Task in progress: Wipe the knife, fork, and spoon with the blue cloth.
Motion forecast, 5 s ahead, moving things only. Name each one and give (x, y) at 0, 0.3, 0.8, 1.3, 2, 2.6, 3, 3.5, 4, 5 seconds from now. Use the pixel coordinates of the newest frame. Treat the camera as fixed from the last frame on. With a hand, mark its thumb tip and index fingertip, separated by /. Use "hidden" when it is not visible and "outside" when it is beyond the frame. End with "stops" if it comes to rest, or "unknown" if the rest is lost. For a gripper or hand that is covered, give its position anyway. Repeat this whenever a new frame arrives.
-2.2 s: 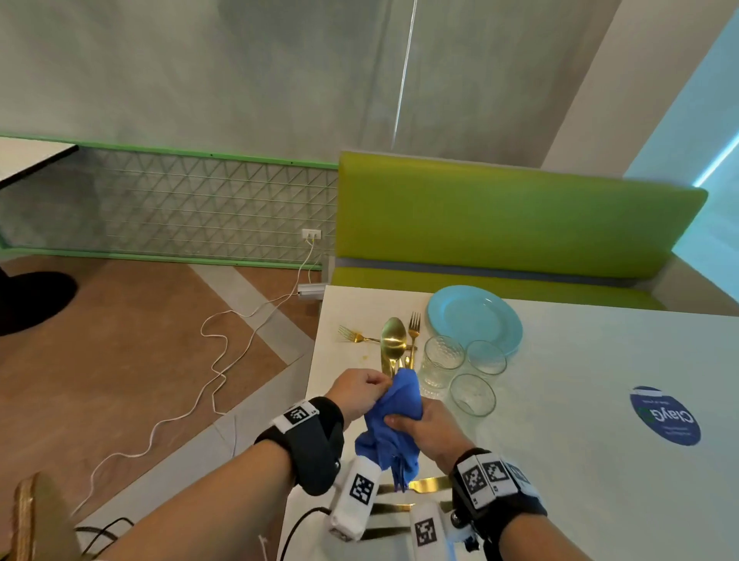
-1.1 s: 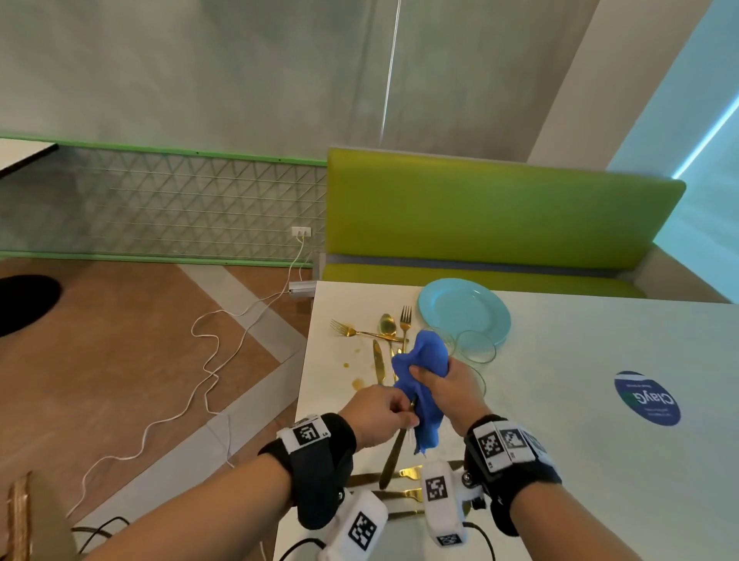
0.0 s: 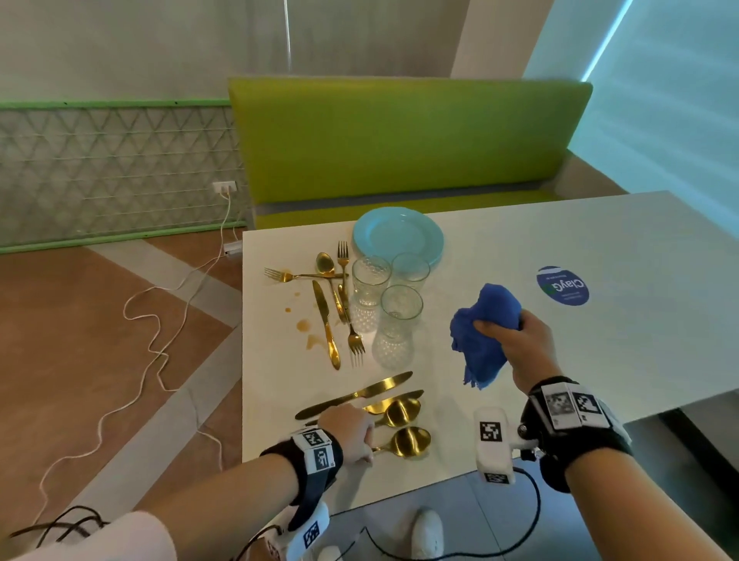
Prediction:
blue cloth: (484, 332) (485, 328) (480, 271) (494, 273) (453, 265) (296, 302) (304, 317) (289, 250) (334, 211) (322, 292)
gold fork: (303, 275) (303, 275) (303, 275) (301, 269) (300, 266) (271, 275) (254, 271) (302, 293) (298, 287) (329, 258)
left hand: (377, 454)/(368, 444) (370, 380)/(360, 380) (335, 295)/(323, 287) (329, 290)/(317, 282) (303, 260)/(304, 267) (271, 295)/(272, 293) (261, 267)/(253, 276) (304, 283)/(300, 288) (300, 287)/(305, 294) (318, 306)/(304, 292)
right hand: (474, 323)/(486, 316) (480, 319)/(492, 306) (476, 260)/(487, 251) (488, 262)/(498, 255) (449, 262)/(457, 251) (283, 274)/(290, 296) (286, 310)/(300, 313) (286, 262)/(289, 261) (335, 206)/(336, 217) (317, 284)/(311, 287)

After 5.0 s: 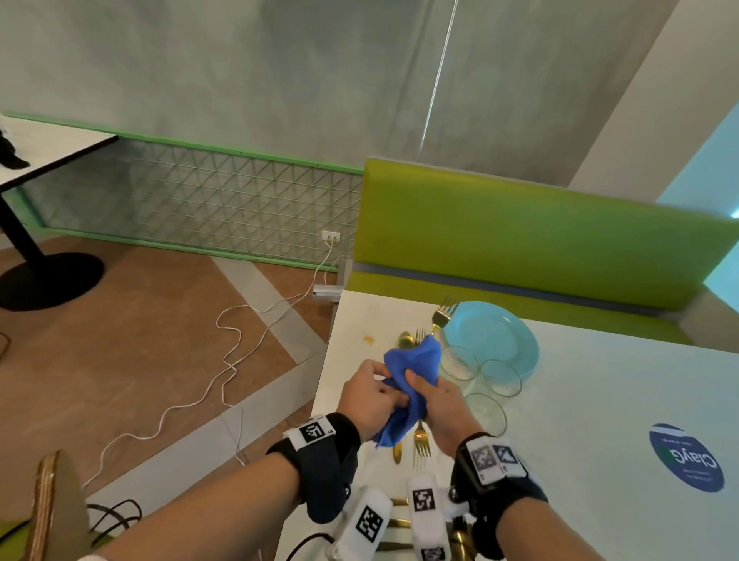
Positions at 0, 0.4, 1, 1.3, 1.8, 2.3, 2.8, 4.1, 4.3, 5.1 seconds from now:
blue cloth: (409, 384) (413, 432) (455, 465) (492, 488) (536, 478) (533, 434) (527, 387) (533, 411) (531, 408) (507, 393)
gold fork: (425, 353) (420, 374) (461, 404) (422, 381) (418, 553) (420, 558) hidden hidden hidden hidden
gold knife: (398, 437) (398, 437) (398, 437) (398, 437) (398, 437) (398, 437) (398, 437) (402, 395) (396, 397) (383, 396)
left hand: (403, 398)/(393, 379) (386, 376)/(387, 378) (444, 406)/(458, 411) (432, 382)/(430, 387) (413, 558)/(404, 549) (426, 472)/(419, 465) (400, 412)/(385, 415) (386, 389)/(368, 374) (385, 402)/(370, 396) (389, 413)/(365, 419)
right hand: (407, 374)/(399, 375) (409, 416)/(409, 421) (449, 452)/(448, 451) (481, 469)/(487, 478) (524, 457)/(533, 474) (523, 415)/(530, 430) (519, 370)/(525, 386) (525, 397)/(529, 409) (522, 394)/(526, 407) (496, 382)/(507, 388)

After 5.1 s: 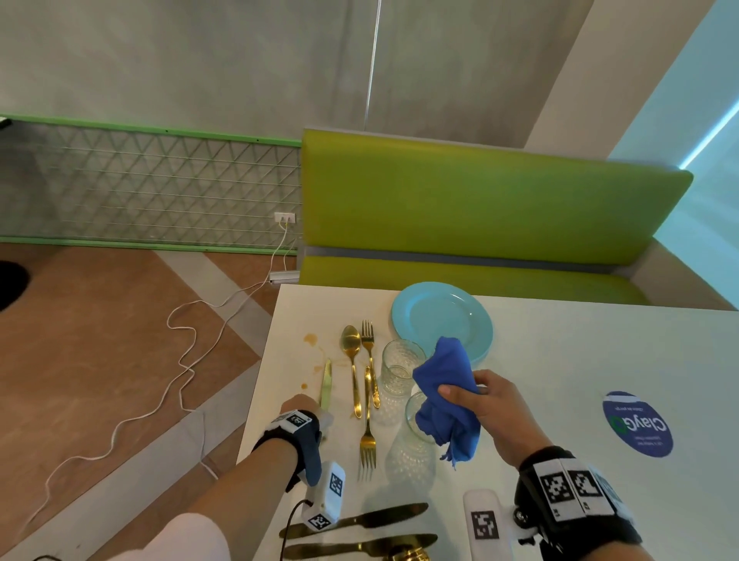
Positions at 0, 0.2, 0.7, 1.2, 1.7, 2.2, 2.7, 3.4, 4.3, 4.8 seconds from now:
blue cloth: (447, 397) (425, 391) (343, 371) (374, 317) (371, 328) (355, 353) (353, 401) (345, 421) (437, 446) (457, 436)
gold knife: (324, 404) (318, 399) (337, 375) (338, 388) (350, 369) (363, 342) (359, 344) (328, 350) (344, 510) (370, 516)
left hand: (335, 418)/(312, 427) (322, 408)/(317, 420) (330, 374)/(341, 375) (333, 387)/(335, 393) (340, 385)/(343, 382) (340, 415)/(340, 429) (310, 391)/(316, 382) (328, 359)/(331, 355) (327, 524)/(326, 507) (353, 446)/(337, 433)
right hand: (435, 387)/(448, 389) (430, 370)/(427, 383) (351, 358)/(337, 369) (380, 298)/(386, 321) (376, 307)/(377, 324) (358, 336)/(363, 351) (352, 372)/(356, 387) (333, 404)/(340, 406) (429, 418)/(439, 430) (449, 407)/(462, 423)

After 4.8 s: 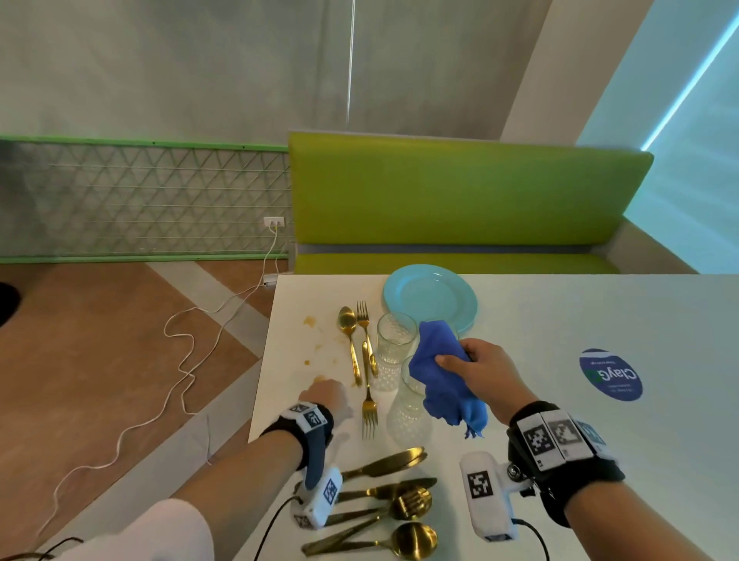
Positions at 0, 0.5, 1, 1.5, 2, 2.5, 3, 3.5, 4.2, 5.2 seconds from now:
blue cloth: (446, 377) (424, 341) (411, 321) (363, 300) (360, 329) (376, 315) (342, 361) (355, 383) (390, 418) (468, 443)
gold spoon: (351, 342) (351, 342) (343, 331) (349, 329) (338, 350) (362, 337) (342, 322) (342, 333) (367, 368) (373, 517)
left hand: (356, 408)/(340, 399) (359, 347)/(345, 351) (349, 330)/(343, 343) (353, 325)/(353, 335) (341, 347)/(336, 352) (350, 387)/(348, 396) (345, 387)/(344, 388) (330, 335)/(335, 338) (370, 367)/(372, 368) (377, 532)/(364, 518)
right hand: (437, 354)/(449, 365) (423, 315)/(424, 336) (423, 301)/(416, 310) (369, 288)/(361, 291) (346, 295)/(355, 312) (377, 293)/(377, 293) (332, 353)/(332, 347) (346, 363)/(344, 360) (373, 410)/(372, 397) (446, 416)/(460, 423)

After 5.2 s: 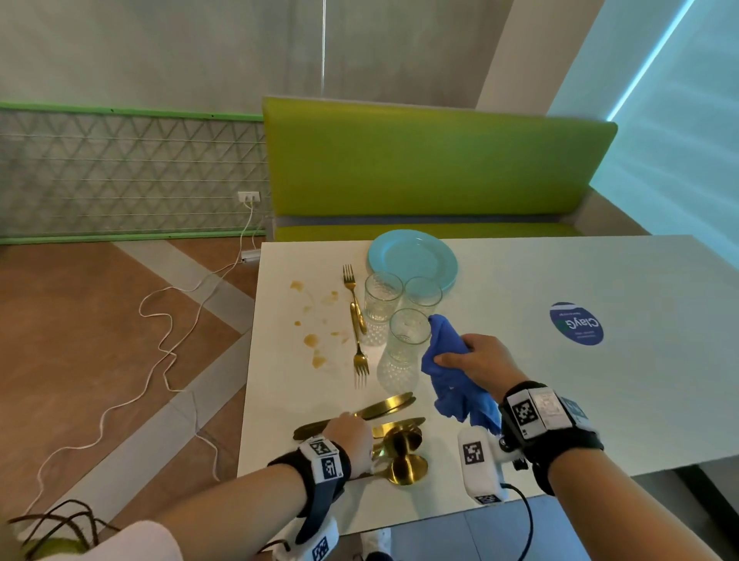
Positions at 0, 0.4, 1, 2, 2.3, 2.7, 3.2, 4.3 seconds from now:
blue cloth: (456, 377) (441, 339) (436, 305) (334, 297) (354, 311) (372, 281) (392, 252) (357, 330)
gold fork: (358, 342) (358, 342) (362, 339) (327, 316) (337, 319) (355, 294) (327, 273) (344, 278)
left hand: (376, 464)/(362, 455) (361, 381)/(358, 377) (356, 338)/(356, 345) (332, 316)/(325, 319) (348, 318)/(343, 322) (351, 325)/(350, 332) (327, 313)/(330, 321) (333, 267)/(337, 273)
right hand: (435, 356)/(448, 360) (423, 322)/(437, 328) (421, 290)/(431, 296) (337, 283)/(329, 287) (336, 288)/(350, 301) (366, 262)/(371, 269) (390, 239)/(385, 239) (344, 296)/(354, 310)

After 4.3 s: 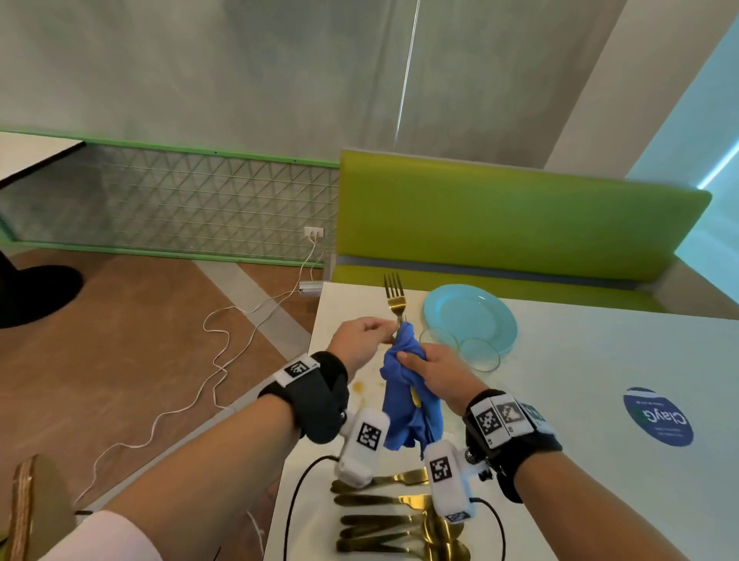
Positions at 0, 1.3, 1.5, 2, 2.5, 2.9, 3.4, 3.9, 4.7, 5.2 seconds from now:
blue cloth: (409, 390) (508, 440) (504, 430) (490, 365) (478, 339) (467, 333) (418, 336) (440, 334) (421, 332) (407, 362)
gold fork: (404, 339) (408, 527) (412, 525) hidden hidden hidden hidden hidden hidden hidden
gold fork: (407, 348) (407, 348) (407, 348) (407, 348) (406, 346) (395, 330) (411, 347) (409, 361) (421, 327) (406, 313)
left hand: (393, 322)/(395, 328) (413, 519)/(399, 522) (418, 519)/(409, 514) (405, 349)/(396, 354) (405, 351)/(400, 354) (402, 331)/(393, 339) (414, 347)/(417, 351) (416, 355)/(414, 363) (408, 346)/(413, 349) (403, 373)/(403, 377)
right hand: (399, 353)/(409, 369) (497, 399)/(502, 421) (492, 390)/(497, 411) (479, 337)/(480, 350) (487, 315)/(476, 318) (480, 311)/(465, 310) (415, 322)/(408, 323) (429, 302)/(443, 315) (425, 308)/(419, 309) (402, 333)/(397, 341)

